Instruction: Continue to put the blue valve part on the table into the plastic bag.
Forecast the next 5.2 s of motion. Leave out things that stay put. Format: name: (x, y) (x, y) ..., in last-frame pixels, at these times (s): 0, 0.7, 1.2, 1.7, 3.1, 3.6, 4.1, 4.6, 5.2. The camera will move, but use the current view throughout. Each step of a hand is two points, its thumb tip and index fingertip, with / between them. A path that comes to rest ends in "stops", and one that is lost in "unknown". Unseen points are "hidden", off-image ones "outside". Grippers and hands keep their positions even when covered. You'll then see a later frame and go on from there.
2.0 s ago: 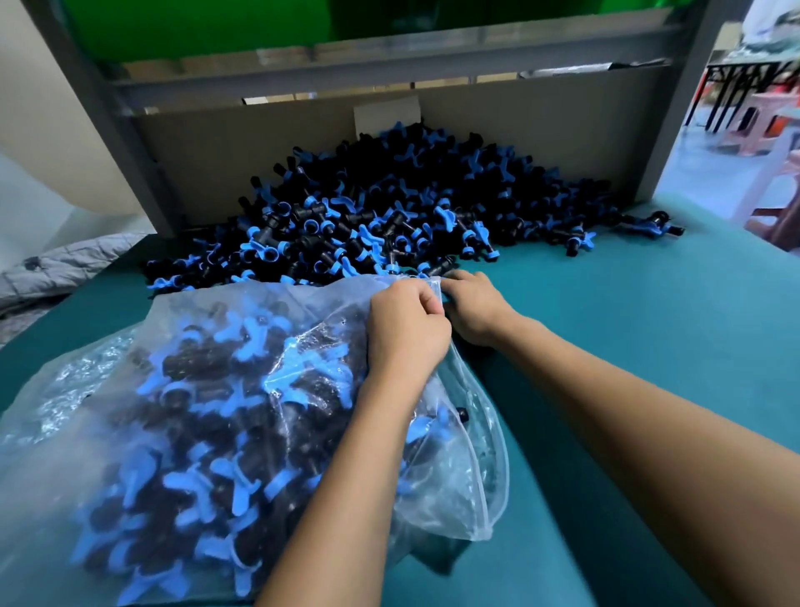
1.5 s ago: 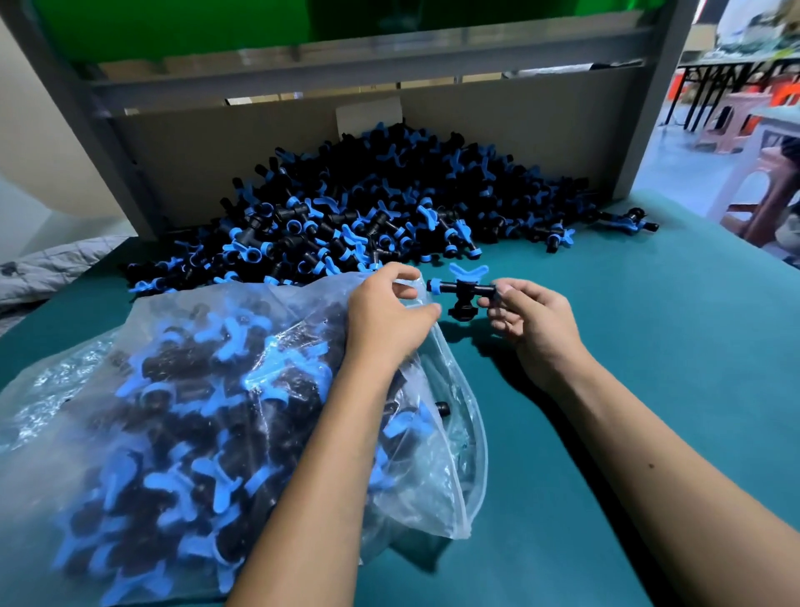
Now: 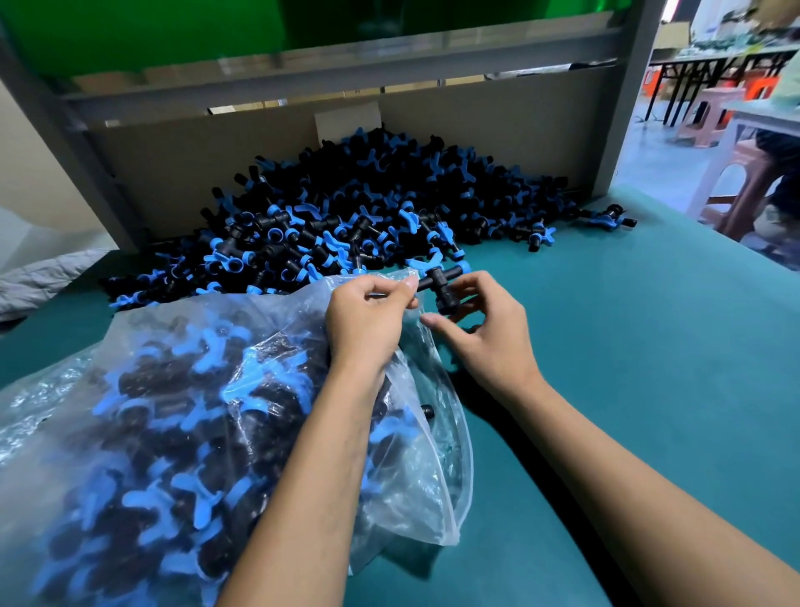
black valve with blue handle: (439, 282) (456, 272) hidden hidden hidden hidden hidden hidden hidden
black valve with blue handle: hidden hidden hidden hidden (461, 298) (440, 303) (441, 296) (444, 297) (442, 278)
left hand: (411, 274)/(413, 293) (387, 291)/(387, 260) (408, 259)/(433, 226) (396, 284)/(416, 255) (414, 280)/(419, 302) (434, 301)/(421, 297) (414, 292)/(409, 285) (419, 294)/(410, 290) (434, 276)/(420, 289)
right hand: (426, 313)/(452, 298) (468, 282)/(448, 293) (384, 355)/(372, 344) (388, 339)/(377, 348) (478, 287)/(461, 294) (453, 297)/(446, 300) (471, 290)/(464, 293) (474, 290)/(476, 289) (451, 302)/(451, 298)

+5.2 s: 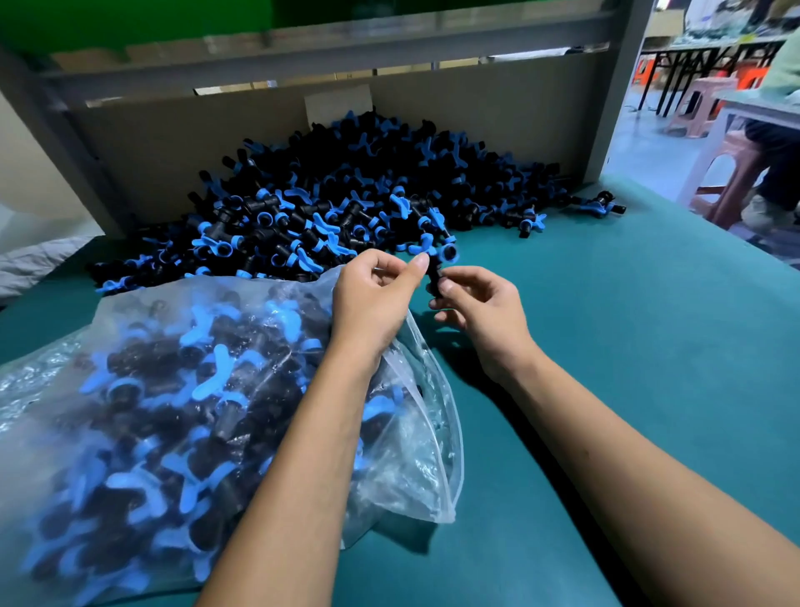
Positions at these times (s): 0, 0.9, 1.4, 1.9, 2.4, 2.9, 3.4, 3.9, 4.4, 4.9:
black valve with blue handle: (436, 224) (436, 224) (436, 224) (436, 224) (431, 224) (432, 243) (441, 261) (430, 285) (424, 282) (434, 272)
left hand: (425, 258)/(410, 272) (373, 240)/(391, 212) (398, 223)/(423, 202) (377, 271)/(396, 252) (367, 300)/(394, 294) (372, 303)/(397, 297) (372, 283)/(387, 276) (421, 276)/(417, 272) (416, 284)/(410, 272) (405, 273)/(403, 262)
right hand: (441, 286)/(442, 282) (386, 339)/(386, 321) unknown

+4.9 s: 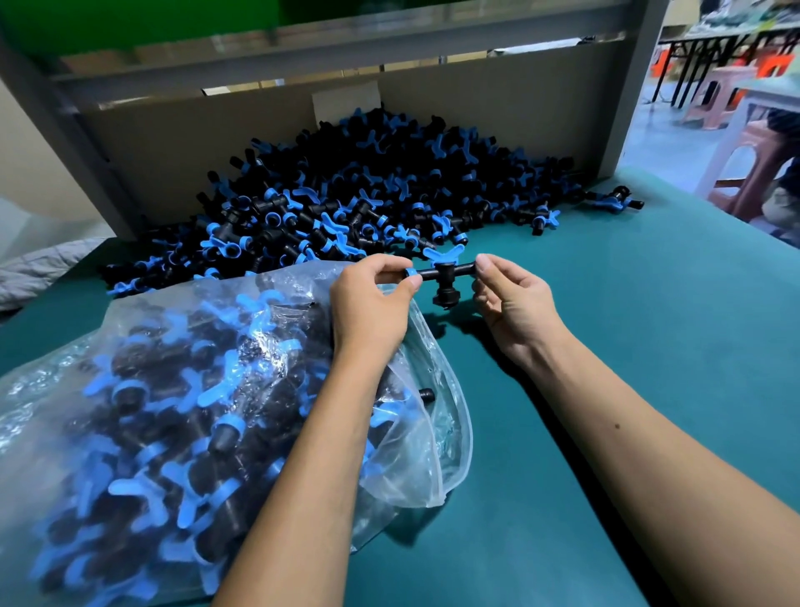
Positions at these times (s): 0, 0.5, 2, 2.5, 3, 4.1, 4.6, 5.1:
black valve with blue handle: hidden hidden hidden hidden (417, 251) (428, 278) (425, 280) (431, 267)
left hand: (415, 273)/(414, 262) (418, 272)/(417, 270) (404, 219)/(433, 181) (386, 232)/(408, 194) (394, 308)/(416, 302) (418, 282)/(410, 271) (412, 274)/(408, 269) (401, 261)/(396, 264)
right hand: (476, 265)/(474, 263) (477, 265)/(487, 259) (373, 311)/(372, 310) (385, 286)/(383, 290) (421, 279)/(401, 254) (446, 276)/(431, 278) (443, 285)/(437, 281) (470, 264)/(470, 268)

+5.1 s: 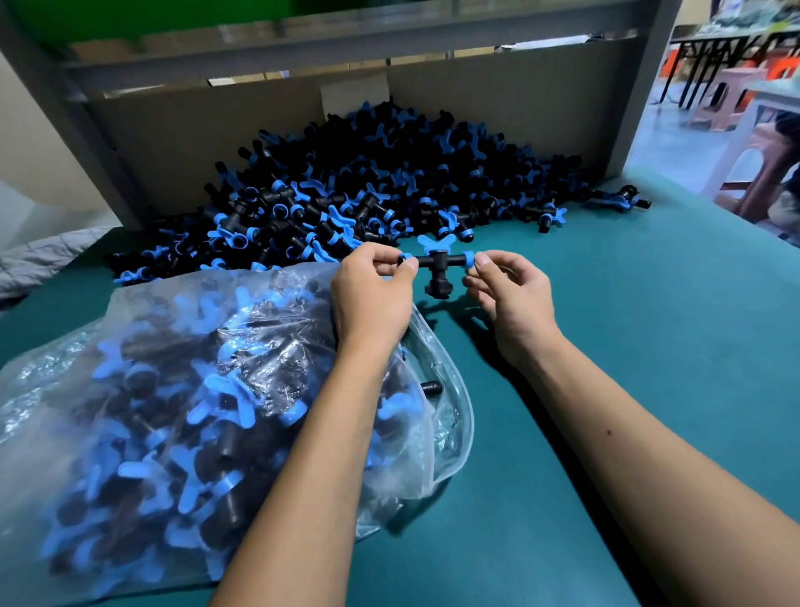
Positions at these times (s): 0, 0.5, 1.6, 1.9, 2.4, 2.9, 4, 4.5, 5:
black valve with blue handle: (439, 262) (446, 245) hidden hidden hidden hidden hidden hidden hidden
black valve with blue handle: (454, 224) (454, 224) (454, 224) (454, 224) (454, 224) (454, 242) (465, 265) (457, 273) (455, 263)
left hand: (409, 255)/(404, 257) (426, 244)/(415, 258) (427, 242)/(460, 210) (420, 250)/(450, 221) (403, 281)/(430, 271) (406, 292)/(429, 279) (445, 267)/(432, 265) (455, 280)/(442, 274) (443, 251)/(438, 273)
right hand: (477, 259)/(477, 263) (457, 266)/(448, 275) (411, 330)/(401, 337) (394, 346)/(383, 326) (459, 271)/(449, 257) (456, 260)/(455, 247) (493, 250)/(485, 266) (482, 252)/(478, 270) (446, 284)/(466, 273)

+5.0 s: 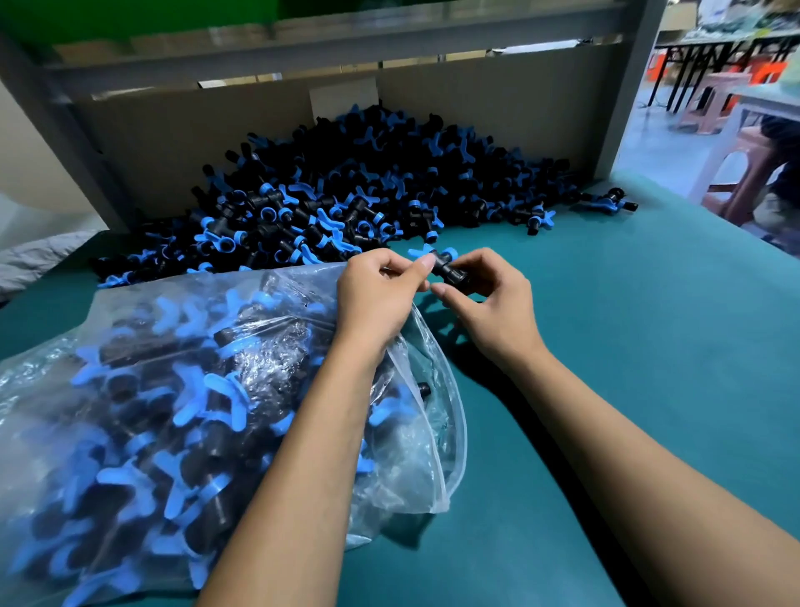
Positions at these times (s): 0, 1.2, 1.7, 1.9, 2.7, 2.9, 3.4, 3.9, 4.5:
black valve with blue handle: hidden hidden hidden hidden (415, 269) (443, 275) (461, 286) (435, 276) (434, 285)
black valve with blue handle: hidden hidden hidden hidden hidden (434, 245) (468, 258) stops
black valve with blue handle: hidden hidden hidden hidden (387, 245) (404, 263) (414, 265) stops
left hand: (430, 255)/(426, 277) (389, 212)/(424, 173) (379, 276)/(398, 260) (385, 297)/(392, 285) (379, 291)/(383, 279) (371, 298)/(385, 288) (423, 295)/(417, 265) (425, 261)/(419, 276) (430, 293)/(416, 289)
right hand: (434, 287)/(454, 276) (349, 342)/(347, 291) (416, 285)/(403, 278) (400, 274)/(391, 256) (402, 285)/(403, 261) (423, 291)/(439, 273) (480, 260)/(467, 273) (453, 280)/(447, 266) (449, 281)/(439, 276)

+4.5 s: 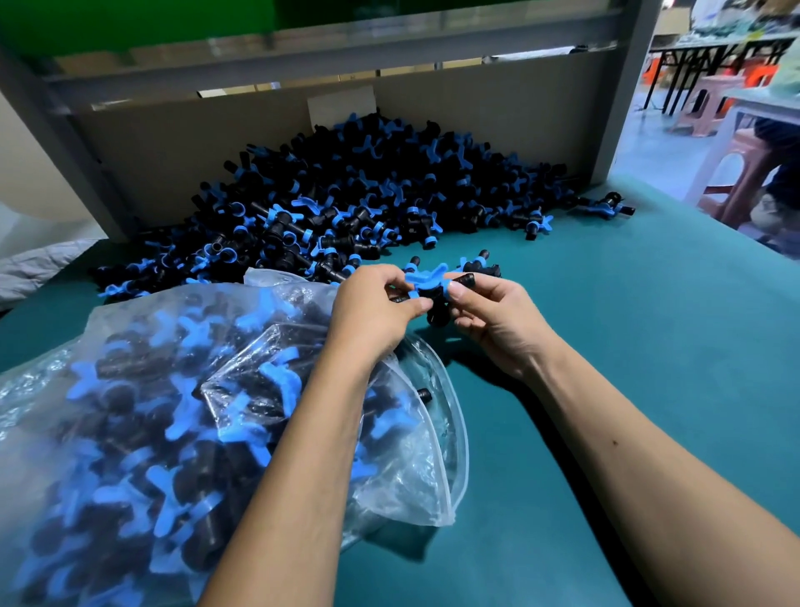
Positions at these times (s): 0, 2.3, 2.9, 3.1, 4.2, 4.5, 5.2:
black valve with blue handle: (476, 265) (476, 265) (476, 265) (467, 272) (430, 312) (434, 303) (441, 276)
left hand: (430, 300)/(416, 296) (407, 251)/(435, 233) (391, 302)/(419, 295) (391, 302)/(419, 296) (430, 332)/(426, 308) (422, 302)/(416, 302) (435, 279)/(430, 273)
right hand: (448, 288)/(438, 284) (376, 332)/(373, 326) (460, 312)/(458, 292) (464, 298)/(481, 285) (437, 289)/(428, 302) (465, 274)/(459, 291) (451, 278)/(455, 279)

